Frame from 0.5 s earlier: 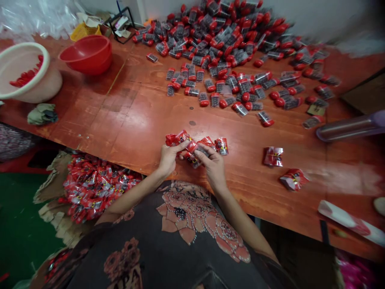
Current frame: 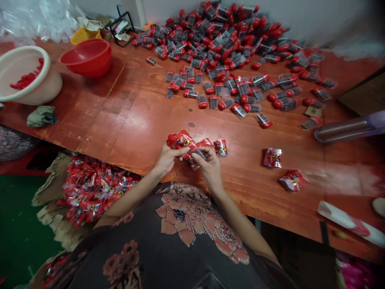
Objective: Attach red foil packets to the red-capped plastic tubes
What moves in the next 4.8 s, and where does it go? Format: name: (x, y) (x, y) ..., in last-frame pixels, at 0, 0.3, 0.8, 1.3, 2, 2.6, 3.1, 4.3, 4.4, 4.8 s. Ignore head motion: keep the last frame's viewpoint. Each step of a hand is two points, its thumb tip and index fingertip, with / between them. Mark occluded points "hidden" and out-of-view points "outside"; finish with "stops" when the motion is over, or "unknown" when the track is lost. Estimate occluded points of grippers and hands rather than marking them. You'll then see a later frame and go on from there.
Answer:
bunch of red foil packets: (176, 141) (177, 141) (176, 142) (177, 140) (178, 140) (178, 141) (179, 144) (168, 130) stops
red-capped plastic tube: (203, 102) (203, 102) (203, 102) (203, 102) (203, 102) (203, 102) (203, 102) (200, 102) (197, 105) (182, 126)
left hand: (191, 149)/(184, 146) (192, 149)/(186, 146) (190, 149)/(185, 149) (192, 148)/(187, 141) (193, 149)/(186, 146) (195, 150)/(188, 147) (192, 148)/(187, 147) (174, 124)/(170, 125) (172, 124)/(168, 124) (170, 123)/(167, 124)
right hand: (193, 154)/(197, 150) (192, 156)/(196, 152) (198, 152)/(203, 148) (197, 154)/(199, 148) (195, 155)/(200, 150) (195, 157)/(196, 144) (197, 156)/(197, 151) (203, 101)/(197, 98) unknown

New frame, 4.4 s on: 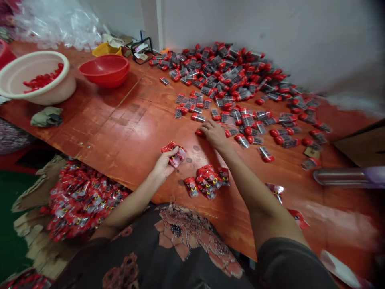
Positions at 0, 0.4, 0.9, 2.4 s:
bunch of red foil packets: (173, 153) (172, 152) (177, 156) (183, 162)
red-capped plastic tube: (206, 131) (192, 156) (198, 175) (202, 181)
left hand: (180, 147)/(175, 146) (178, 146)/(175, 146) (188, 154)/(182, 152) (199, 173)/(193, 164)

